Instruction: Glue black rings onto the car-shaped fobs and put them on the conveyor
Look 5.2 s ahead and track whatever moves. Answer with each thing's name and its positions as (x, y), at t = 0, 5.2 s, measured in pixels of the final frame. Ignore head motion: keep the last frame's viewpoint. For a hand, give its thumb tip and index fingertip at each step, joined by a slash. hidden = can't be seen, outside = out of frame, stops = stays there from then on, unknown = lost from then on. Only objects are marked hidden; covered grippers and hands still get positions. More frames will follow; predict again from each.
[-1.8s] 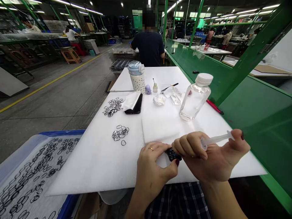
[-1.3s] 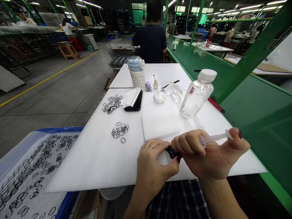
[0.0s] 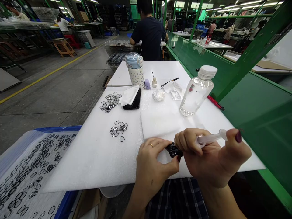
clear glue syringe: (202, 141) (175, 114)
left hand: (174, 157)/(175, 145) (121, 142)/(125, 141)
right hand: (243, 123)/(203, 156) (219, 79)/(225, 68)

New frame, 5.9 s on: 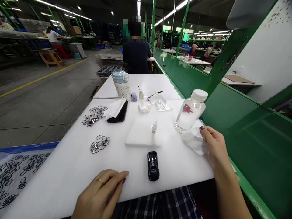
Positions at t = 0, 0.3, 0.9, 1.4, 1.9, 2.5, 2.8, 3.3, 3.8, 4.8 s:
white wiping cloth: (195, 140) (197, 142) (205, 141) (180, 165) (150, 175) (170, 156) (163, 157) (166, 163) (166, 163) (169, 172)
thin black ring: hidden (123, 173) (136, 168) (141, 171) (143, 172) (146, 177) (152, 167) hidden hidden hidden
left hand: (123, 183)/(128, 172) (120, 179)/(123, 170) (133, 173)/(129, 168) (139, 170)/(145, 167) (143, 173)/(144, 166) (144, 174)/(147, 168) (151, 172)/(153, 166) (151, 172)/(154, 159) (151, 170)/(155, 158) (160, 183)/(158, 160)
right hand: (201, 128)/(202, 137) (203, 130)/(202, 138) (215, 129)/(207, 133) (177, 159)/(182, 163) (155, 181)/(148, 175) (174, 164)/(169, 160) (165, 161)/(164, 167) (163, 167)/(160, 164) (163, 167)/(160, 164) (171, 176)/(166, 169)

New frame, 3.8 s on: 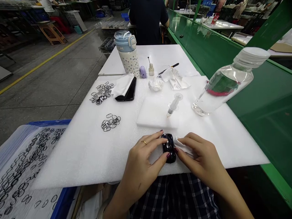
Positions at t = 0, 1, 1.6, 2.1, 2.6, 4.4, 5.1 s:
black car-shaped fob: (169, 148) (170, 151) (170, 151) (169, 152) (170, 155) hidden outside
black car-shaped fob: hidden hidden (242, 95) (242, 95) (242, 95) (242, 95) (291, 127)
white wiping cloth: (182, 145) (187, 157) (183, 156) (183, 155) (225, 140) stops
left hand: (165, 151)/(169, 139) (174, 163)/(172, 141) (168, 152)/(173, 141) (167, 156)/(174, 144) (169, 157)/(172, 147) (166, 151)/(164, 141) (166, 151)/(165, 143)
right hand: (178, 149)/(175, 145) (187, 159)/(183, 152) (185, 160)/(179, 155) (182, 160)/(176, 154) (198, 151)/(193, 143) unknown

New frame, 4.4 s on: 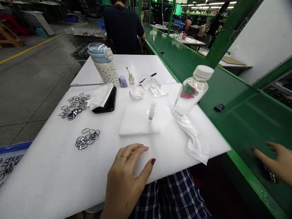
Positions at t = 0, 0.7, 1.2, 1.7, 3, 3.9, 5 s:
black car-shaped fob: (219, 108) (232, 122) (197, 136) (149, 164) (151, 162) (155, 160) (152, 158)
clear glue syringe: (151, 113) (151, 113) (151, 113) (144, 119) (182, 152) (196, 129) (145, 113)
left hand: (150, 159)/(148, 150) (150, 160)/(149, 151) (156, 167)/(147, 146) (158, 173)/(153, 149) (160, 166)/(156, 153) (159, 168)/(155, 152) (150, 169)/(152, 147)

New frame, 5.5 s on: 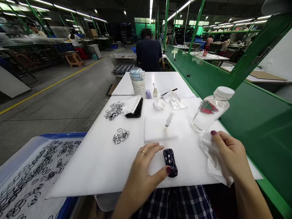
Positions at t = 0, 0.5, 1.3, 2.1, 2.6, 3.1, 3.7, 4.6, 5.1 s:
white wiping cloth: (214, 157) (245, 152) (201, 171) (202, 165) (167, 168) (168, 170) (181, 164) (185, 164) (187, 165)
thin black ring: hidden (116, 140) (141, 163) (161, 165) (161, 169) (162, 168) (173, 166) hidden hidden
left hand: (166, 163)/(162, 147) (121, 138)/(122, 139) (135, 157)/(148, 159) (161, 166)/(163, 161) (166, 168)/(164, 164) (165, 169)/(164, 165) (172, 169)/(176, 163) (171, 166)/(170, 154) (170, 166)/(170, 153)
right hand: (212, 134)/(215, 145) (291, 142)/(268, 149) (183, 175)/(187, 177) (192, 165)/(194, 167) (174, 177)/(166, 173) (177, 180)/(169, 179) (183, 165)/(177, 165) (179, 164)/(178, 167) (179, 164)/(179, 169)

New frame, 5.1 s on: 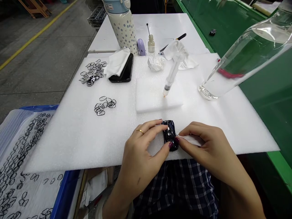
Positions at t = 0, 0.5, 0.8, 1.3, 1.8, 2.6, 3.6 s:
white wiping cloth: (189, 141) (191, 140) (195, 141) (181, 145) (212, 129) (203, 134) (203, 128)
left hand: (167, 140)/(168, 126) (168, 139)/(170, 127) (168, 143)/(170, 125) (166, 146)/(171, 123) (169, 147)/(170, 123) (170, 147)/(171, 122) (172, 148)/(171, 123)
right hand: (179, 138)/(178, 143) (179, 137)/(179, 143) (184, 138)/(182, 143) (177, 149)/(170, 146) (209, 125)/(206, 121) (200, 133)/(197, 129) (205, 123)/(199, 113)

